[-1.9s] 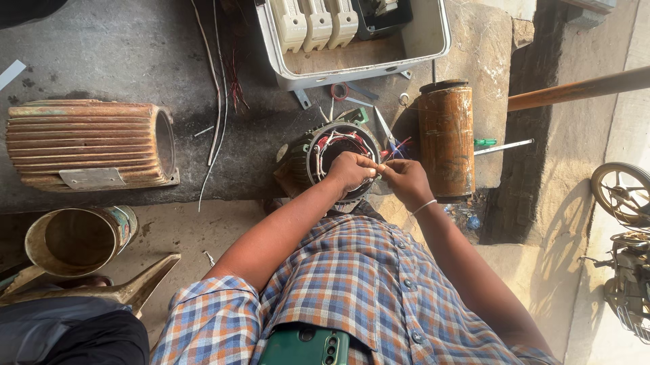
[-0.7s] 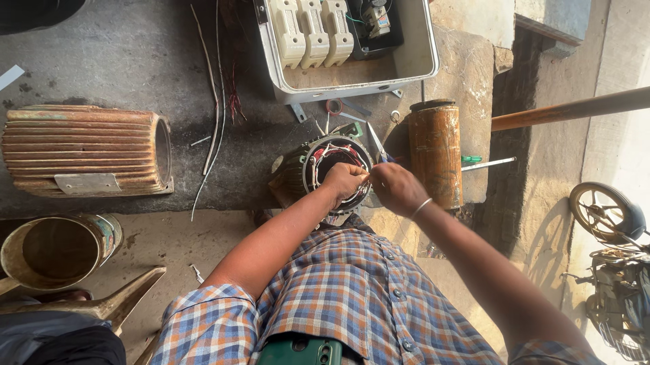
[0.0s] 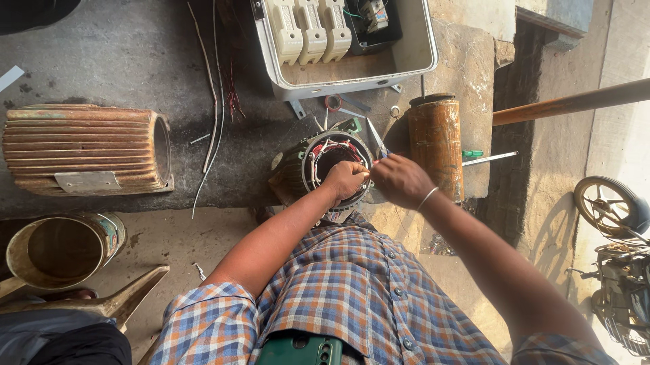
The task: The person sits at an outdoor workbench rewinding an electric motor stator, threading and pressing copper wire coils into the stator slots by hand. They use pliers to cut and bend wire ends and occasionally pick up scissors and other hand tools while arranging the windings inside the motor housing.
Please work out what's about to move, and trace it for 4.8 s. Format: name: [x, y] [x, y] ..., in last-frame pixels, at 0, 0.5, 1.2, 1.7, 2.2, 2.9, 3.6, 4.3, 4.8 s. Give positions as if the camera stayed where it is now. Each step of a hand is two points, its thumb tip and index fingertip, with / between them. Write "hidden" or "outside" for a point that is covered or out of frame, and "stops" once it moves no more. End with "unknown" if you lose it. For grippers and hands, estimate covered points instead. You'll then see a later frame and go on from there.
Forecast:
right hand: [372, 178]/[370, 173] [376, 178]/[370, 174] [370, 175]/[366, 170] [375, 180]/[369, 173] [378, 183]/[368, 175] [367, 171]/[362, 172] [377, 171]/[385, 176] [379, 176]/[375, 178] [375, 175]/[378, 179]

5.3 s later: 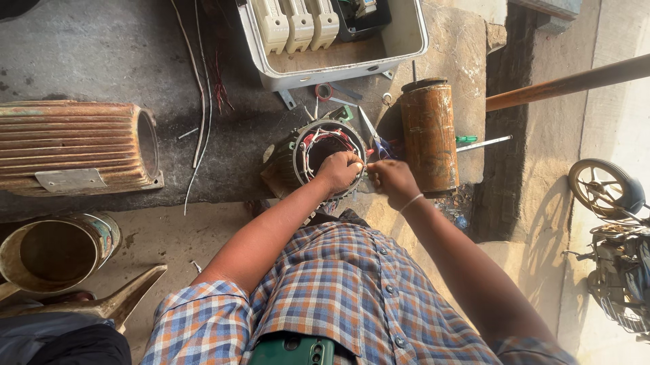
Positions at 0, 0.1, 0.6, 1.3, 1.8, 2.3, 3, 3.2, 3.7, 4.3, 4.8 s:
red-handled pliers: [370, 152] [370, 152] [370, 152] [370, 152] [393, 147] [444, 141] [396, 171] [388, 172] [389, 168] [403, 172] [388, 169]
left hand: [363, 165]/[364, 164] [362, 164]/[363, 165] [358, 163]/[358, 162] [330, 162]/[328, 162] [328, 158]/[328, 158] [339, 155]/[339, 159] [349, 153]/[348, 156] stops
right hand: [364, 159]/[361, 166] [368, 165]/[364, 172] [366, 159]/[365, 174] [350, 171]/[355, 164] [371, 146]/[378, 136] [424, 159]/[414, 137] [406, 190]/[395, 160] [401, 188]/[388, 160] [405, 180]/[395, 161] [419, 189]/[413, 163] [409, 180]/[399, 159]

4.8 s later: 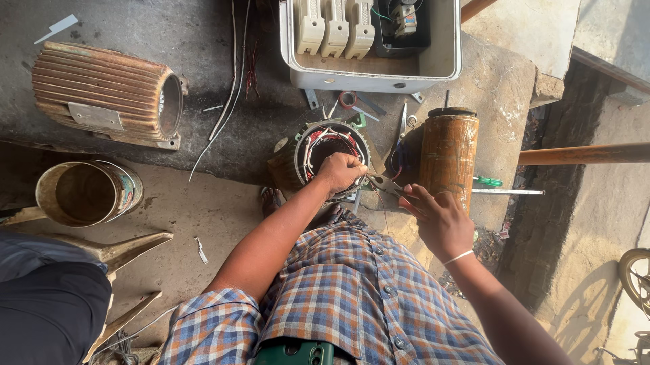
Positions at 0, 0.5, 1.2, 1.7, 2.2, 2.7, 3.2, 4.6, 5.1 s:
red-handled pliers: [398, 191] [413, 200] [400, 207] [408, 191] [402, 190] [411, 204] [402, 193] [408, 202] [352, 184]
left hand: [369, 168]/[365, 171] [368, 169]/[365, 171] [368, 174]/[363, 175] [367, 171]/[364, 173] [368, 168]/[364, 171] [365, 169]/[362, 171] [365, 170]/[362, 173] [351, 173]/[350, 166] [319, 141]/[323, 139]
right hand: [422, 211]/[416, 186] [435, 218]/[429, 190] [415, 229]/[409, 208] [428, 214]/[425, 185] [423, 209]/[418, 182] [420, 226]/[412, 200] [421, 212]/[414, 186] [409, 224]/[398, 205] [359, 204]/[345, 196]

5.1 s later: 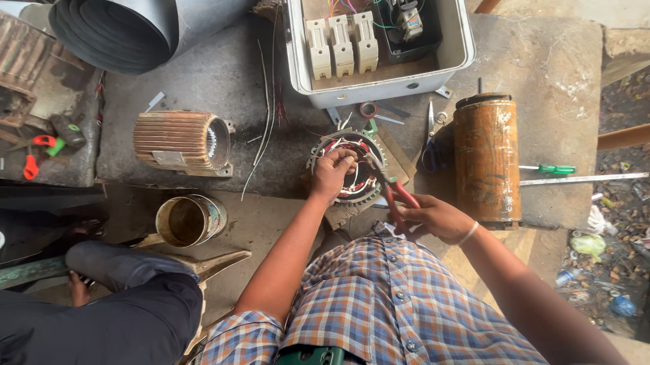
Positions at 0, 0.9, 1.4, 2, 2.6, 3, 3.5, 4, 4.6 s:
red-handled pliers: [392, 191] [364, 194] [361, 182] [355, 185] [488, 151] [549, 156] hidden hidden hidden
left hand: [355, 154]/[359, 151] [340, 162]/[339, 161] [336, 157]/[336, 157] [333, 154]/[332, 153] [359, 139]/[361, 138] [365, 135]/[367, 134] [375, 159]/[383, 156] [357, 166]/[362, 165] [281, 113]/[281, 108]
right hand: [399, 210]/[388, 204] [364, 202]/[358, 195] [362, 192]/[358, 195] [370, 199]/[351, 194] [474, 190]/[472, 185] [531, 197]/[527, 138] [615, 237]/[642, 188] [570, 357]/[594, 318] [506, 307]/[519, 277]

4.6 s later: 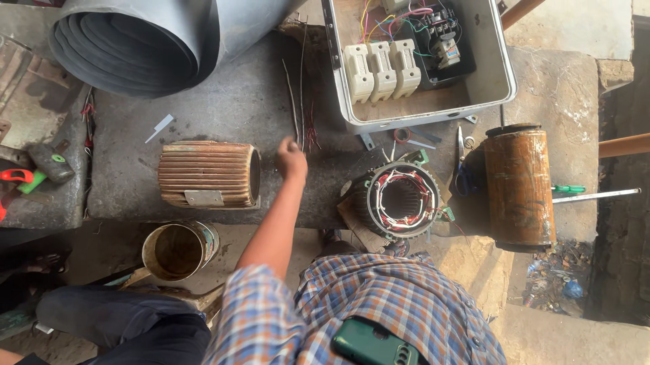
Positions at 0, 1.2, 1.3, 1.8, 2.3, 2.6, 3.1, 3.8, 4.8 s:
red-handled pliers: hidden [489, 241] [489, 241] [477, 243] [492, 242] [482, 241] [478, 253] [442, 170] [467, 178]
green motor stator with copper windings: [398, 201] [398, 201] [398, 201] [398, 201] [398, 201] [398, 201] [398, 201] [389, 199] [406, 186]
left hand: [294, 133]/[292, 127] [436, 215]/[435, 223] [436, 216]/[434, 223] [435, 217]/[435, 222] [436, 217]/[436, 223] [436, 217]/[435, 222] [435, 214]/[433, 216] [351, 199]/[338, 190] [399, 203]/[404, 198]
right hand: [538, 321]/[539, 289] [516, 269]/[505, 236] [516, 269]/[505, 237] [486, 265]/[487, 242] [512, 267]/[505, 238] [516, 272]/[498, 238] [488, 281]/[482, 258] [431, 186]/[439, 165] [409, 219]/[413, 198]

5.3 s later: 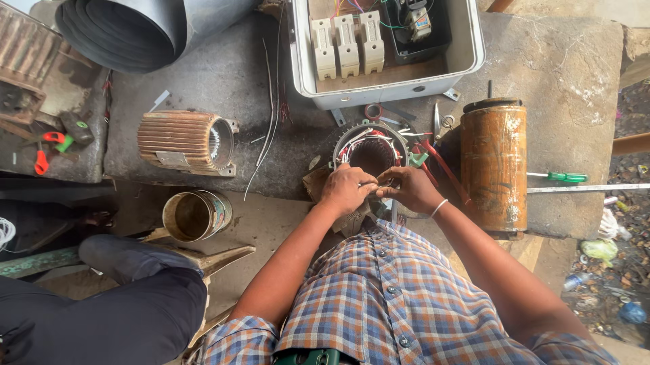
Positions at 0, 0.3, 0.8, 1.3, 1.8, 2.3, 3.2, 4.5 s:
left hand: [374, 187]/[375, 183] [369, 186]/[369, 182] [369, 185]/[368, 184] [359, 179]/[366, 179] [361, 181]/[365, 181] [343, 166]/[355, 161] [342, 166]/[346, 172] [340, 168]/[344, 172]
right hand: [378, 195]/[380, 181] [376, 190]/[375, 180] [377, 185]/[376, 179] [376, 184]/[376, 178] [377, 181]/[379, 179] [398, 173]/[391, 166] [371, 180]/[366, 176] [377, 178]/[353, 173]

